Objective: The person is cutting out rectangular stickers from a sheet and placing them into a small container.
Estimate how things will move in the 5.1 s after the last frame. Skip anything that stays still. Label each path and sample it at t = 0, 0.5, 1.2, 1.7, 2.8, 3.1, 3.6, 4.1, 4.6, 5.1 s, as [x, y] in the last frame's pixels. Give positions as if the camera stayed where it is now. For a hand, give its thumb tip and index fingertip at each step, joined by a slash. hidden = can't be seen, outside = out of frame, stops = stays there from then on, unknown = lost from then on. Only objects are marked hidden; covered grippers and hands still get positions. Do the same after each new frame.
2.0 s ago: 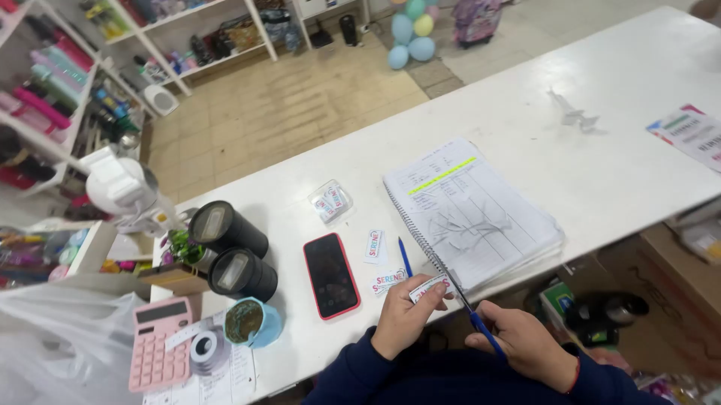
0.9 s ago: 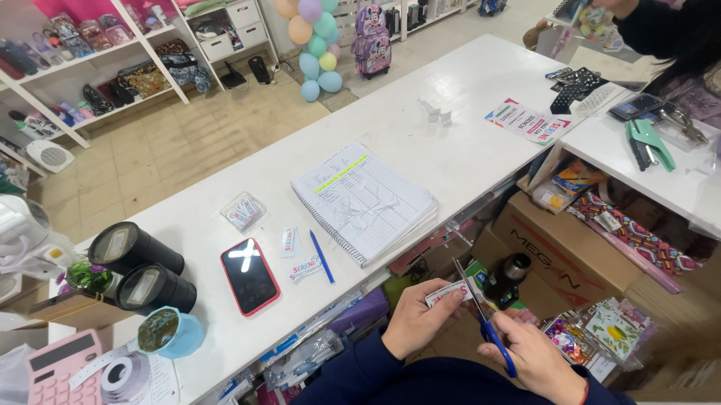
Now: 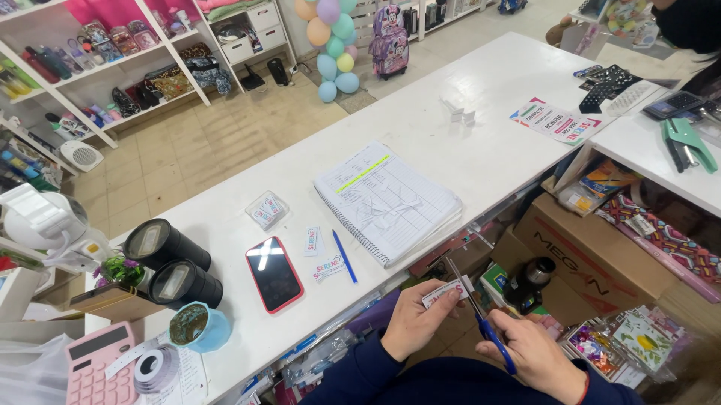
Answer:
blue-handled scissors: [478, 315] [469, 312] [465, 309] [464, 309] [413, 287] [401, 270] [411, 216] [381, 190] stops
Serene logo sticker: [445, 291] [435, 287] [431, 285] [430, 286] [375, 264] [364, 251] [380, 201] [356, 183] stops
left hand: [454, 294]/[461, 297] [441, 286]/[450, 288] [438, 284]/[445, 287] [436, 285]/[444, 287] [383, 262]/[392, 266] [371, 245]/[378, 248] [385, 194]/[390, 198] [363, 175]/[370, 178] [367, 174]/[372, 179] [369, 176]/[373, 180]
right hand: [477, 347]/[496, 333] [468, 343]/[488, 330] [464, 339]/[484, 328] [464, 340]/[483, 328] [410, 314]/[430, 309] [399, 295]/[418, 291] [413, 232]/[423, 230] [384, 204]/[399, 205] stops

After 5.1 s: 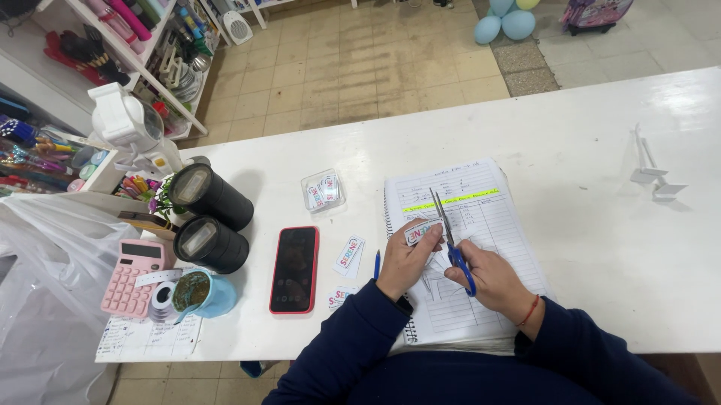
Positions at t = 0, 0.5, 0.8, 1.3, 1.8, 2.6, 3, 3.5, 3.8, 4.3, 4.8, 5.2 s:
Serene logo sticker: [422, 233] [421, 227] [422, 231] [423, 232] [423, 232] [418, 224] [418, 222] [418, 224] [419, 223] [415, 214] stops
left hand: [438, 228]/[444, 231] [434, 227]/[441, 227] [436, 229]/[442, 231] [437, 231]/[444, 232] [436, 230]/[442, 232] [429, 224]/[437, 232] [427, 224]/[434, 228] [429, 226]/[436, 230] [429, 225]/[435, 230] [421, 219]/[422, 236] [422, 217]/[427, 223] [420, 217]/[426, 222]

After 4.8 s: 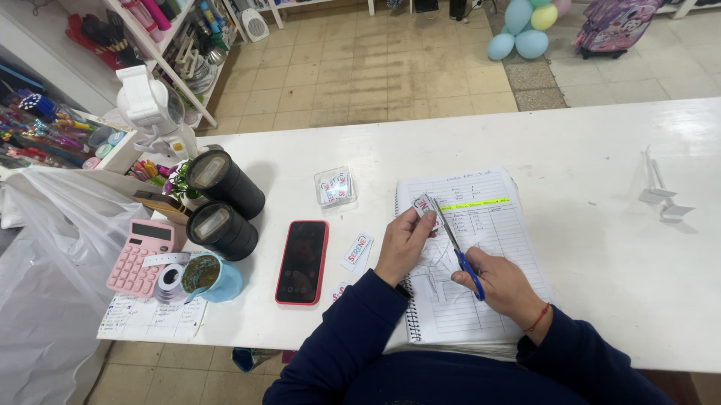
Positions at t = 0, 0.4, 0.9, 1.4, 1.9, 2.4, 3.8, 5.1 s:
blue-handled scissors: [457, 250] [457, 249] [458, 248] [460, 250] [469, 242] [452, 255] [411, 268] [415, 282]
Serene logo sticker: [426, 210] [424, 210] [423, 210] [435, 218] [438, 221] [419, 223] hidden hidden
Serene logo sticker: [357, 250] [357, 250] [357, 250] [357, 250] [357, 250] [357, 250] [357, 250] [379, 223]
left hand: [433, 214]/[436, 221] [431, 214]/[436, 220] [430, 213]/[436, 222] [432, 216]/[441, 228] [438, 220]/[443, 235] [415, 227]/[418, 232] [346, 285]/[325, 270] [371, 245]/[373, 236]
right hand: [452, 274]/[471, 272] [452, 274]/[474, 275] [452, 274]/[475, 273] [454, 275]/[473, 275] [457, 266]/[476, 272] [444, 281]/[450, 286] [397, 294]/[403, 296] [403, 303]/[424, 306]

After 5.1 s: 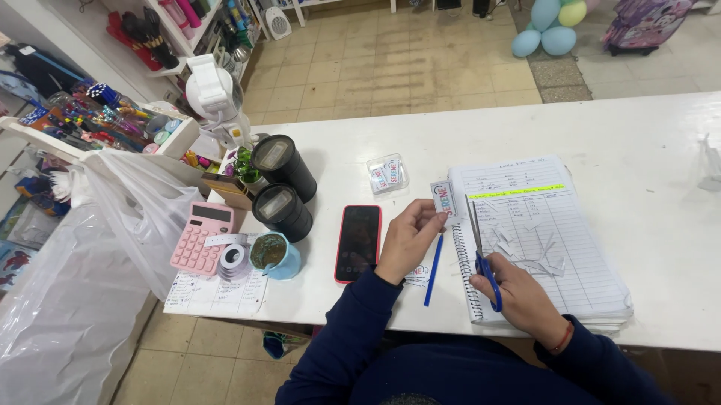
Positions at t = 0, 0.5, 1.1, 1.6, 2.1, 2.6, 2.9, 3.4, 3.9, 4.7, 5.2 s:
blue-handled scissors: [480, 255] [526, 244] [533, 230] [529, 229] [530, 230] [529, 230] [526, 234] [527, 234] [527, 234] stops
Serene logo sticker: [443, 199] [501, 194] [500, 184] [498, 183] [497, 183] [498, 184] [495, 196] [502, 202] [501, 202] [505, 207] [514, 215]
left hand: [445, 216]/[443, 209] [509, 210]/[507, 205] [511, 199]/[503, 193] [508, 199]/[501, 189] [509, 200]/[506, 192] [510, 201]/[505, 193] [504, 193]/[501, 209] [511, 200]/[509, 214] [509, 200]/[510, 211] [504, 195]/[506, 209] [515, 200]/[514, 218]
right hand: [471, 274]/[486, 279] [519, 264]/[534, 268] [527, 251]/[545, 256] stops

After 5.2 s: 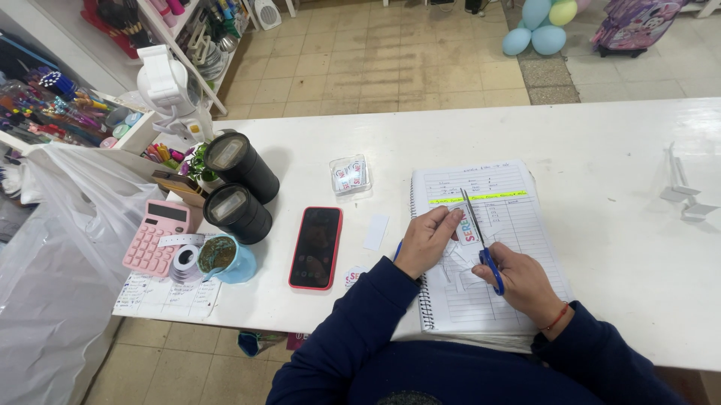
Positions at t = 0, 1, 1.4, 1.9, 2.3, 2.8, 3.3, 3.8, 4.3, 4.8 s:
Serene logo sticker: [464, 226] [467, 234] [466, 234] [464, 234] [458, 230] [452, 225] [450, 222] [443, 222] [442, 221] [445, 214]
left hand: [459, 213]/[460, 230] [464, 221]/[464, 236] [462, 219]/[465, 232] [460, 219]/[465, 230] [455, 214]/[461, 223] [453, 213]/[455, 213] [452, 213]/[452, 209] [449, 212]/[447, 208] [446, 212]/[445, 206] [453, 214]/[462, 223]

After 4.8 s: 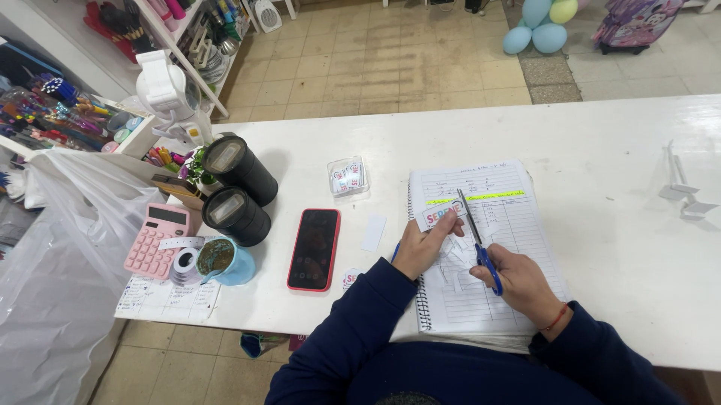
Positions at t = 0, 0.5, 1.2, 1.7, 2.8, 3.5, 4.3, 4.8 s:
Serene logo sticker: [443, 214] [451, 226] [446, 218] [440, 214] [436, 207] stops
left hand: [451, 214]/[460, 223] [464, 223]/[470, 231] [454, 217]/[464, 223] [450, 216]/[457, 224] [444, 212]/[449, 219] [443, 211]/[447, 220] [443, 210]/[447, 217] [440, 209]/[448, 213]

